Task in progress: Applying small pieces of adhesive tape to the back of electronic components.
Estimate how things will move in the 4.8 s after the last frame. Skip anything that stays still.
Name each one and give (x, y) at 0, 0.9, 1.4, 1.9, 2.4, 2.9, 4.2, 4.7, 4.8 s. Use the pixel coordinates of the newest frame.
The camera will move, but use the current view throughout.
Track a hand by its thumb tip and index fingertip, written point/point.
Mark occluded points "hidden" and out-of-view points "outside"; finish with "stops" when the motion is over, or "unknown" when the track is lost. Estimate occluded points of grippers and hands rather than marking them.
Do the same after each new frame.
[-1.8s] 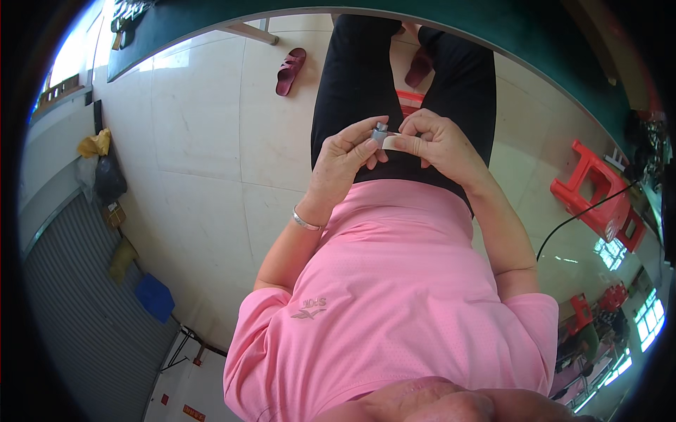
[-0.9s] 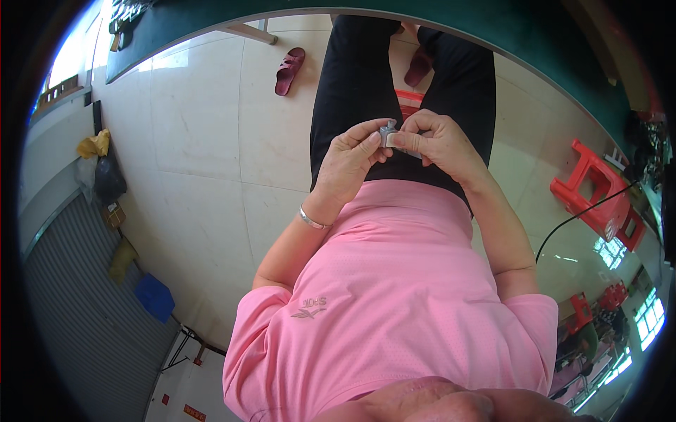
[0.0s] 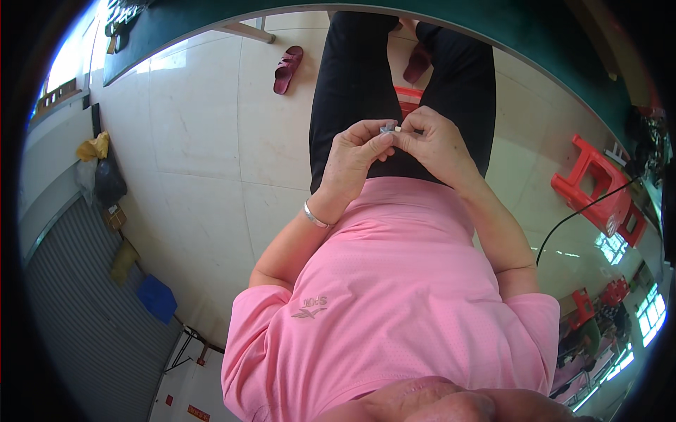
roll of beige masking tape: (405, 133) (404, 133) (407, 143) (407, 141) (407, 142) (410, 130) (410, 132) (419, 126) (420, 126)
small gray electronic component: (387, 131) (382, 134) (383, 142) (383, 147) (379, 147) (375, 143) (374, 139) stops
left hand: (383, 132)/(393, 124) (377, 137)/(380, 130) (377, 143)/(381, 138) (385, 159)/(390, 143) (384, 157)/(378, 139) (377, 151)/(377, 137) (374, 149)/(372, 135) (373, 144)/(375, 129) (373, 144)/(375, 129)
right hand: (390, 137)/(405, 139) (395, 149)/(410, 142) (390, 152)/(420, 156) (388, 153)/(412, 156) (395, 154)/(413, 155) (388, 148)/(412, 145) (383, 147)/(406, 146) (390, 143)/(413, 140) (390, 142)/(412, 140)

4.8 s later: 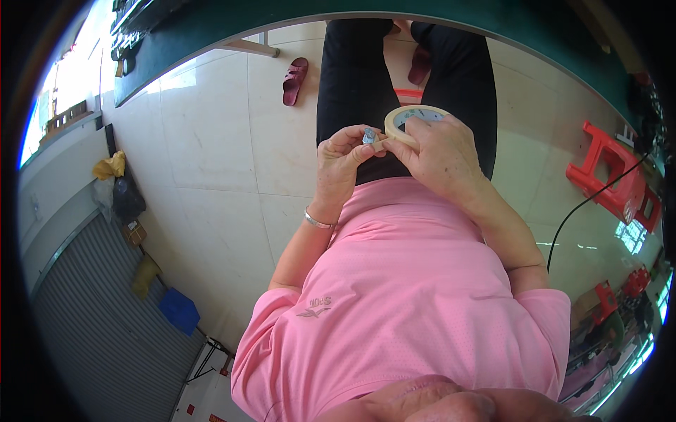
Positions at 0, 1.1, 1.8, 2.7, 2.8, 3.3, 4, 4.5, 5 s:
roll of beige masking tape: (417, 124) (406, 130) (407, 135) (405, 128) (403, 131) (408, 132) (403, 140) (395, 133) hidden
small gray electronic component: (371, 138) (374, 142) (378, 147) (372, 149) (372, 149) (371, 147) (376, 159) (380, 138) (387, 140)
left hand: (373, 145)/(375, 131) (376, 148)/(373, 138) (382, 157)/(382, 144) (374, 160)/(375, 146) (373, 158)/(378, 146) (373, 155)/(377, 140) (373, 163)/(383, 151) (382, 146)/(382, 136) (386, 148)/(383, 130)
right hand: (389, 143)/(412, 139) (388, 151)/(414, 147) (384, 157)/(409, 145) (383, 157)/(411, 148) (382, 157)/(411, 146) (385, 155)/(414, 150) (385, 158)/(412, 149) (383, 143)/(410, 141) (394, 140)/(397, 132)

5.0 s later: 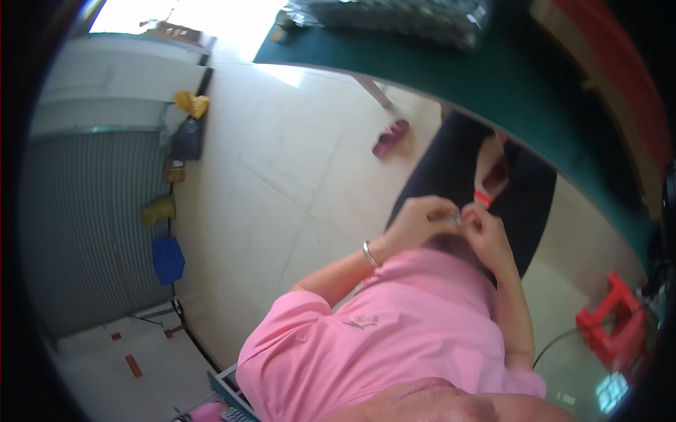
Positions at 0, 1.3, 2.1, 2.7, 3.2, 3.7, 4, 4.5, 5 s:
roll of beige masking tape: hidden (464, 217) (471, 225) (484, 231) (495, 223) stops
small gray electronic component: (454, 222) (465, 248) (440, 216) (450, 183) outside outside outside hidden hidden
left hand: (451, 228)/(455, 213) (464, 244)/(469, 235) (444, 220)/(451, 215) (446, 176)/(459, 178) outside outside outside outside outside
right hand: (460, 224)/(465, 219) (462, 217)/(459, 222) (470, 225)/(482, 196) (496, 226)/(501, 195) (515, 215)/(509, 188) (515, 214)/(508, 189) (517, 215)/(509, 189) (516, 214)/(510, 188) (519, 213)/(514, 187)

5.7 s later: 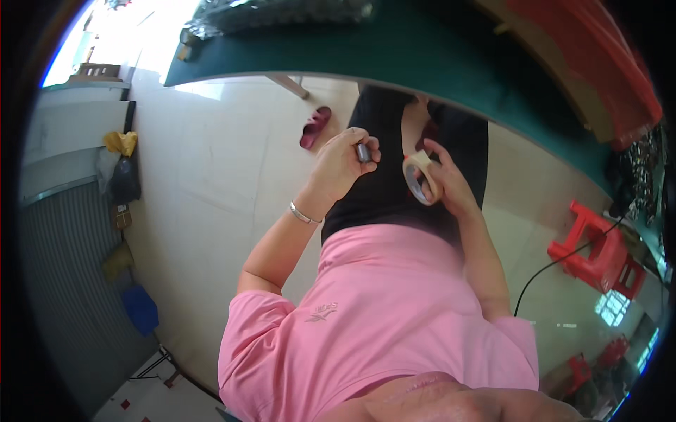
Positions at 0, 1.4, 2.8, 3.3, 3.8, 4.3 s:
roll of beige masking tape: (420, 177) (406, 192) (407, 192) (407, 191) (408, 194) (403, 186)
small gray electronic component: (363, 153) hidden (391, 188) stops
left hand: (361, 128)/(366, 135) (363, 174)/(364, 173) (385, 187)/(393, 180) stops
right hand: (430, 166)/(427, 144) (402, 187)/(404, 188) (395, 190)/(407, 197) (394, 190)/(406, 194) (397, 192)/(401, 193) (393, 196)/(405, 199)

